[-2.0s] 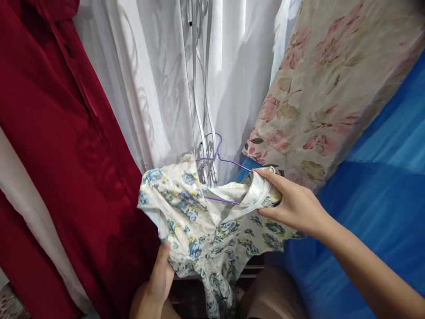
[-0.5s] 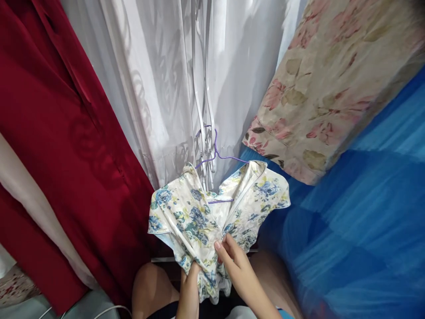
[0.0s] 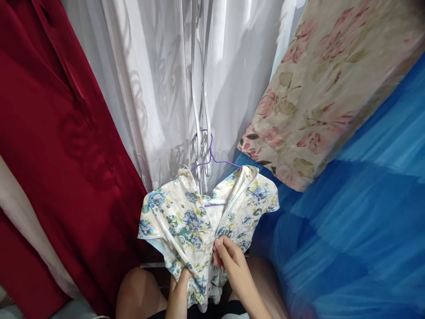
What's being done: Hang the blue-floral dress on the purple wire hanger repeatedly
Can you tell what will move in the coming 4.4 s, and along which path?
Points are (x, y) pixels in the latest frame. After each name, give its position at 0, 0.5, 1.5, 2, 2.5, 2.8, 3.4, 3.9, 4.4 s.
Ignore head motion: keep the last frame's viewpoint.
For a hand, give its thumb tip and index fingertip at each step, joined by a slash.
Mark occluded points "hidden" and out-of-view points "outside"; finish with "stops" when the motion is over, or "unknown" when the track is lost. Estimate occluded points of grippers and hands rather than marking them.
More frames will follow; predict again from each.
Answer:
white dress with blue flowers: (207, 230) (214, 228) (216, 225) (211, 217) (217, 225) (221, 228) (253, 231) (226, 291) (216, 251)
left hand: (188, 265)/(184, 255) (212, 261)/(207, 253) (209, 194)/(214, 184) (149, 172)/(150, 178) (170, 218)/(170, 217) (179, 225)/(179, 226) (242, 251)/(252, 258) (219, 267)/(224, 279) (161, 232)/(161, 223)
right hand: (217, 240)/(218, 258) (212, 261)/(216, 279) (221, 188)/(220, 201) (209, 214)/(217, 227) (232, 237)/(237, 252) (238, 244)/(244, 259) (231, 275)/(227, 256) (228, 277)/(221, 277) (242, 220)/(237, 210)

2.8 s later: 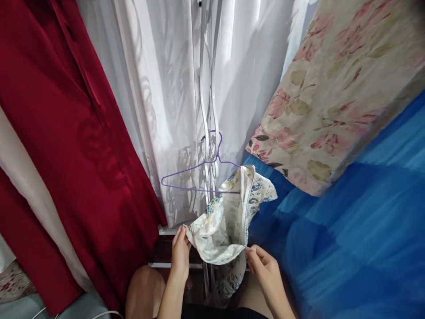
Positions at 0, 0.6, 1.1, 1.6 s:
white dress with blue flowers: (229, 230) (263, 235) (235, 295) (224, 254)
left hand: (186, 226)/(186, 226) (252, 255)/(262, 263) (227, 270)/(232, 283) (169, 232)/(169, 223)
right hand: (247, 248)/(253, 264) (240, 280)/(235, 259) (237, 281)/(230, 281) (251, 224)/(246, 213)

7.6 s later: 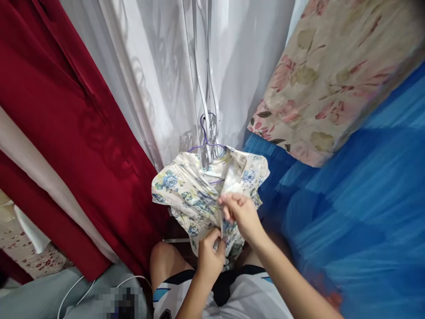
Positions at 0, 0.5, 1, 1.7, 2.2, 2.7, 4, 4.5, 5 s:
white dress with blue flowers: (209, 202) (208, 201) (208, 205) (222, 217) (243, 260) (231, 204) (214, 208) (207, 216) (160, 248)
purple wire hanger: (207, 152) (207, 152) (207, 152) (207, 152) (207, 152) (207, 152) (205, 156) (182, 167) (174, 206)
left hand: (222, 240)/(224, 244) (208, 224)/(208, 219) (193, 152)/(198, 154) (189, 204)/(196, 205) (234, 254)/(236, 255) (190, 204)/(191, 219) (187, 155)/(187, 146) (177, 143)/(176, 150) (218, 170)/(220, 164)
right hand: (219, 194)/(218, 205) (210, 159)/(208, 169) (212, 171)/(214, 181) (223, 225)/(226, 229) (247, 242)/(251, 250) (243, 153)/(245, 156) unknown

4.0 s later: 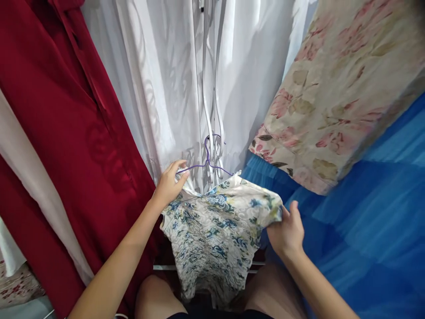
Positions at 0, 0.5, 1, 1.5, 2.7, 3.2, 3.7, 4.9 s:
white dress with blue flowers: (216, 232) (209, 242) (154, 281) (180, 270) (221, 231) (223, 235) (219, 230) (232, 228)
purple wire hanger: (209, 175) (185, 185) (177, 234) (175, 237) (231, 168) (224, 182) (230, 182) (230, 182)
left hand: (189, 172)/(189, 163) (180, 159)/(178, 166) (222, 191)/(223, 185) (203, 181)/(204, 179) unknown

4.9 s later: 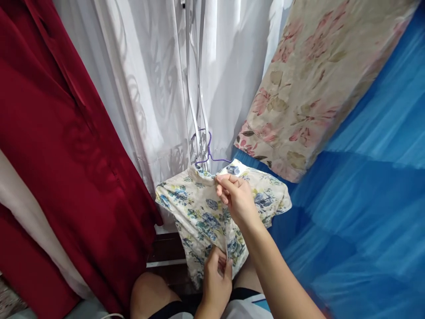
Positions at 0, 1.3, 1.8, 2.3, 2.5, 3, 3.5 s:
white dress with blue flowers: (218, 220) (221, 221) (239, 220) (265, 251) (269, 267) (286, 272) (225, 243)
right hand: (218, 177)/(218, 184) (221, 230)/(225, 240) (228, 258)/(223, 241) (288, 256)/(270, 242) (300, 261)/(294, 253) (312, 262)/(309, 260) (250, 215)/(244, 214)

